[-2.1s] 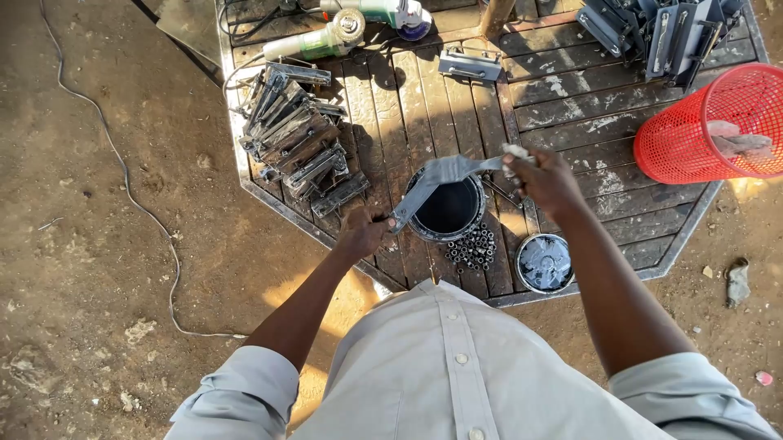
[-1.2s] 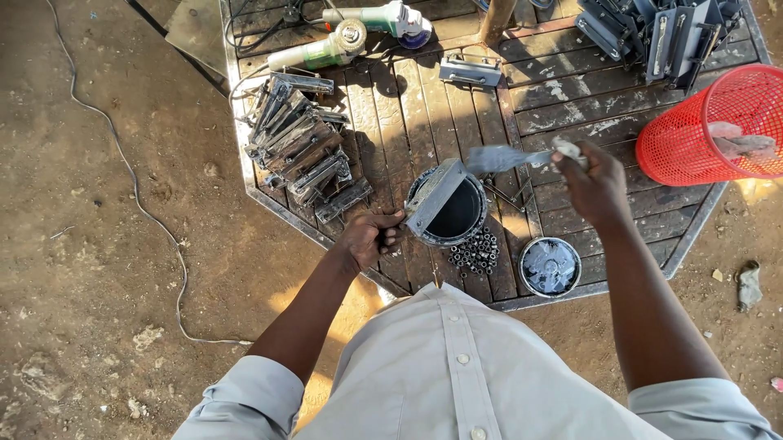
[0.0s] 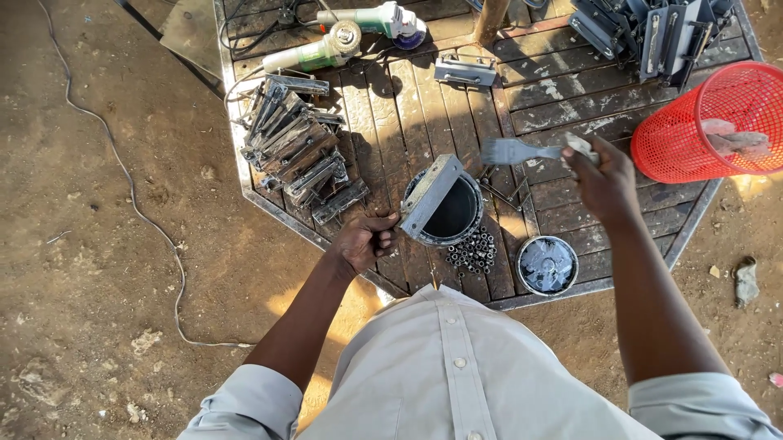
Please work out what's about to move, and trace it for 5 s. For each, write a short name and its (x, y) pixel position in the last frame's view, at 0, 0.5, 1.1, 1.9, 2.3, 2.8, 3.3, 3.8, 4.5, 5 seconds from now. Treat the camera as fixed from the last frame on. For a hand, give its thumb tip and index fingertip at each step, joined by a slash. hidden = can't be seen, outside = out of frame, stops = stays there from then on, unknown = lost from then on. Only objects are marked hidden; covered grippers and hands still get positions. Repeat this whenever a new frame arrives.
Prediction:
paintbrush with cloth-wrapped handle: (538, 152) (479, 192) (497, 192) (459, 183) stops
gray metal angle bracket: (431, 196) (429, 185) (390, 172) (411, 186) (428, 180) (443, 176) (447, 173) (445, 183) (450, 199) (444, 232)
metal strip with two bolts: (500, 194) hidden hidden hidden (489, 181) (524, 177) (503, 168) (493, 181) (448, 202) (437, 231)
left hand: (396, 218)/(395, 218) (399, 210)/(398, 211) (374, 205)/(372, 208) (397, 220)/(394, 228) (411, 219)/(408, 231) (429, 218)/(431, 230) (428, 213)/(435, 223) (429, 220)/(434, 230) (429, 236)/(428, 242) (437, 265)/(438, 265)
right hand: (568, 156)/(569, 162) (515, 190)/(513, 192) (526, 200)/(523, 204) (510, 190)/(510, 204) (497, 188)/(501, 185) (529, 151)/(531, 150) (512, 170)/(507, 171) (503, 185)/(498, 186) (462, 205)/(476, 210) (437, 206)/(441, 206)

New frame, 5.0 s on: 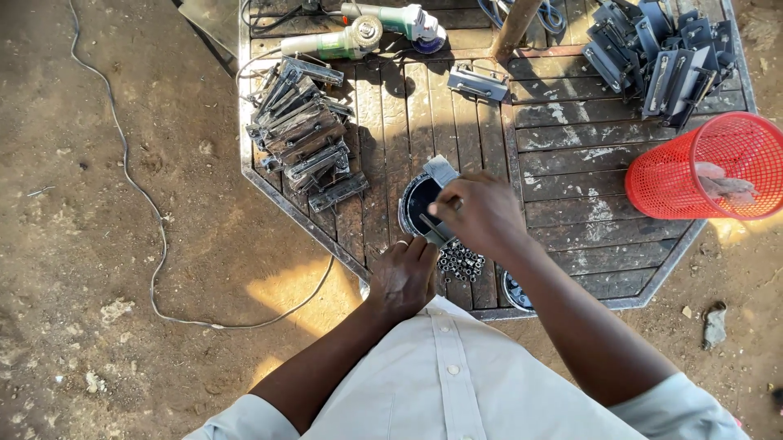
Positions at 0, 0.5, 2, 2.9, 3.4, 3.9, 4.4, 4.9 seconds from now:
gray metal angle bracket: (440, 230) (436, 227) (405, 208) stops
metal strip with two bolts: (433, 229) (432, 228) (418, 227) (423, 241) (426, 248) (430, 254) hidden hidden
left hand: (429, 262)/(430, 262) (405, 256)/(415, 244) (403, 215)/(407, 205) (407, 215)/(412, 209) (412, 226)/(422, 208) (413, 238)/(424, 213) stops
right hand: (437, 203)/(441, 204) (436, 208)/(440, 210) (469, 269)/(484, 265) (498, 263)/(500, 265) (438, 230)/(449, 225) (433, 230)/(437, 223) (432, 232)/(435, 228) (436, 231)/(439, 230)

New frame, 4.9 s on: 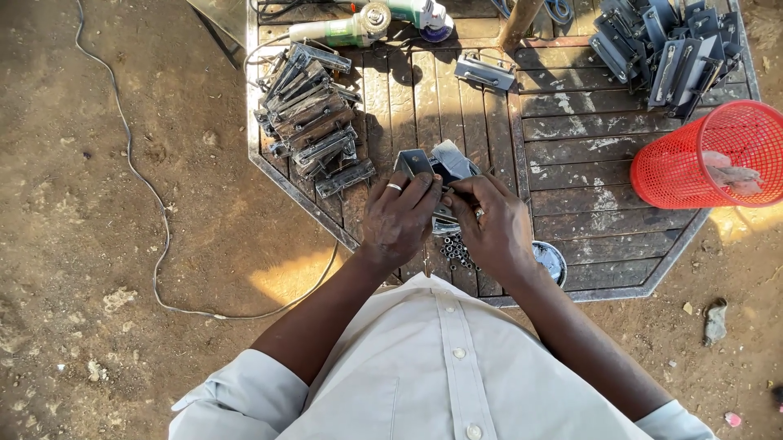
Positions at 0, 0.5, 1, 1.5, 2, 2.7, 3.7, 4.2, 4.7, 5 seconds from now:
gray metal angle bracket: (421, 178) (428, 175) (437, 175) (443, 174) (452, 166) (451, 152) (478, 157) (469, 164) (438, 175) (436, 177)
metal strip with two bolts: hidden hidden hidden (460, 205) hidden hidden hidden (483, 192) (459, 207) (454, 204)
small steel hex nut: (445, 189) (455, 184) (462, 178) (468, 181) (472, 173) (478, 159) hidden hidden (459, 187) (456, 189)
left hand: (428, 205)/(440, 180) (436, 201)/(447, 179) (443, 200)/(456, 182) (444, 198)/(459, 180) (456, 191)/(469, 175) (458, 165)/(465, 158) (485, 181)/(489, 170) (475, 170)/(473, 161) (445, 183)/(445, 177) (434, 188)/(442, 180)
right hand: (452, 192)/(455, 191) (462, 185)/(464, 186) (475, 171)/(464, 212) (501, 176)/(495, 162) (493, 205)/(489, 198) (482, 174)/(492, 166) (505, 162)/(513, 198) (522, 215)/(528, 214) (470, 273)/(484, 272) (481, 271)/(489, 273)

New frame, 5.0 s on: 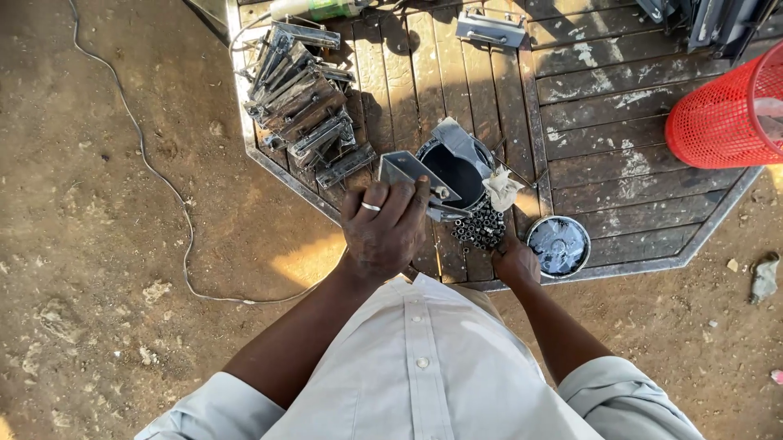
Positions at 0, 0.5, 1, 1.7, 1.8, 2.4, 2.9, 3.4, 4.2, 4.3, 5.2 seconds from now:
gray metal angle bracket: (418, 181) (417, 187) (420, 174) (426, 165) (426, 165) (430, 163) (437, 160) (442, 157) (444, 168) (446, 167) (434, 158)
metal strip with two bolts: (440, 209) (440, 213) (445, 195) (446, 181) (446, 181) (452, 184) (456, 184) (458, 184) (460, 194) (456, 193) (440, 181)
small steel hex nut: (442, 192) (437, 194) (441, 178) (447, 171) (447, 170) (449, 172) (456, 170) (461, 168) (462, 175) (463, 175) (445, 166)
small steel hex nut: hidden hidden hidden (475, 180) (475, 179) (484, 183) (488, 184) (484, 184) (482, 196) (479, 196) (443, 201)
left hand: (417, 194)/(426, 183) (418, 190)/(423, 187) (423, 183)/(425, 177) (428, 173)/(426, 174) (429, 171)/(429, 174) (435, 174)/(435, 172) (440, 172)/(442, 170) (450, 166)/(449, 164) (454, 171)/(452, 172) (448, 173)/(449, 172) (438, 163)/(435, 154)
right hand: (493, 253)/(502, 254) (521, 251)/(516, 246) (484, 217)/(487, 196) (476, 187)/(475, 174) (474, 183)/(476, 172) (491, 157)/(489, 200) (474, 188)/(488, 173) (484, 182)/(500, 198) (486, 187)/(506, 219) (480, 189)/(493, 198) (519, 190)/(522, 177)

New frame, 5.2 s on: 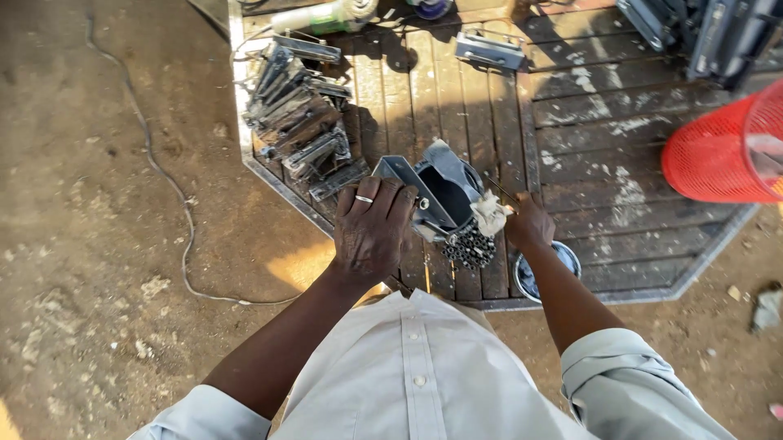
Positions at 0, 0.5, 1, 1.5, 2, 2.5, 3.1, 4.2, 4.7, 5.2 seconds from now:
gray metal angle bracket: (414, 194) (398, 189) (391, 184) (382, 202) (376, 217) (393, 221) (407, 232) (413, 175) (403, 167) (399, 168)
metal strip with two bolts: (418, 218) (390, 230) (365, 227) (356, 248) (351, 259) (364, 261) (371, 268) (395, 156) (388, 145) (385, 143)
metal strip with two bolts: (502, 192) (550, 143) (482, 193) (444, 194) (417, 209) (404, 219) (415, 233) (421, 181) (408, 174) (400, 175)
small steel hex nut: (423, 203) (382, 175) (343, 145) (339, 163) (339, 175) (359, 186) (374, 193) (413, 113) (414, 107) (415, 107)
small steel hex nut: (418, 239) (387, 245) (344, 228) (336, 250) (331, 260) (342, 268) (349, 275) (358, 148) (347, 128) (344, 123)
left hand: (416, 200)/(415, 191) (393, 170)/(396, 168) (371, 143)/(370, 134) (369, 155)/(367, 147) (365, 172)/(367, 165) (379, 185)/(381, 177) (398, 194)/(400, 187) (371, 239)/(380, 213) (399, 193)/(403, 179) (382, 184)/(386, 186)
right hand: (511, 214)/(515, 201) (550, 164)/(548, 161) (483, 218)/(473, 210) (452, 215)/(439, 206) (419, 232)/(418, 228) (410, 240)/(408, 212) (417, 243)/(412, 230) (425, 187)/(423, 192) (388, 179)/(396, 186) (384, 184)/(393, 188)

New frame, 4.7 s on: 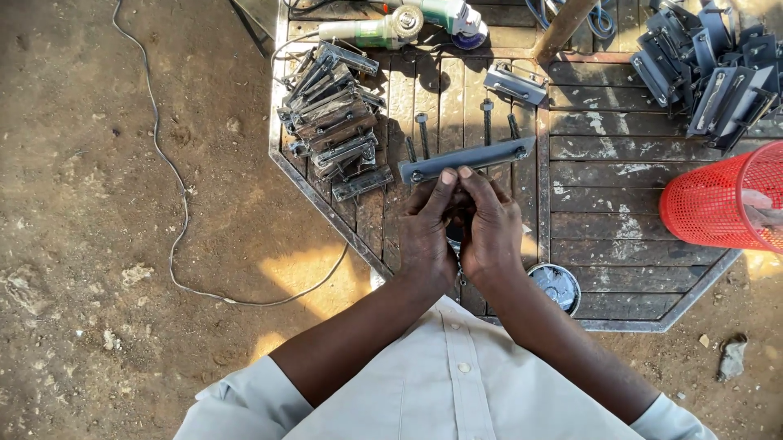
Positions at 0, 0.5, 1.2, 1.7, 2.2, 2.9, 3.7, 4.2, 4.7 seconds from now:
gray metal angle bracket: (466, 159) (461, 159) (448, 192) (466, 221) (444, 229) (441, 246) (440, 240) (457, 239) (467, 241)
metal strip with two bolts: (455, 137) (453, 135) (450, 170) (472, 201) (453, 204) hidden hidden hidden hidden
metal strip with two bolts: (470, 165) (461, 165) (445, 197) (463, 227) (440, 240) (432, 254) (431, 248) (447, 249) (457, 251)
small steel hex nut: (487, 105) (487, 105) (483, 160) (509, 200) hidden hidden hidden hidden hidden
small steel hex nut: (421, 117) (418, 113) (429, 145) (458, 172) (476, 197) hidden hidden hidden hidden
small steel hex nut: hidden hidden hidden hidden (530, 256) (482, 238) (486, 225) (501, 227) (509, 215)
left hand: (461, 181)/(457, 172) (442, 173)/(442, 176) (432, 193)/(438, 195) (448, 220)/(449, 223) (439, 237)/(433, 224) (434, 261)/(435, 232) (437, 253)/(442, 228) (451, 254)/(454, 231) (465, 257)/(469, 232)
right hand: (455, 166)/(457, 175) (449, 171)/(454, 177) (501, 285)/(506, 284) (488, 279)/(502, 280) (526, 257)/(537, 256) (478, 249)/(485, 229) (494, 219)/(486, 213) (506, 229)/(507, 216) (518, 213)/(507, 224)

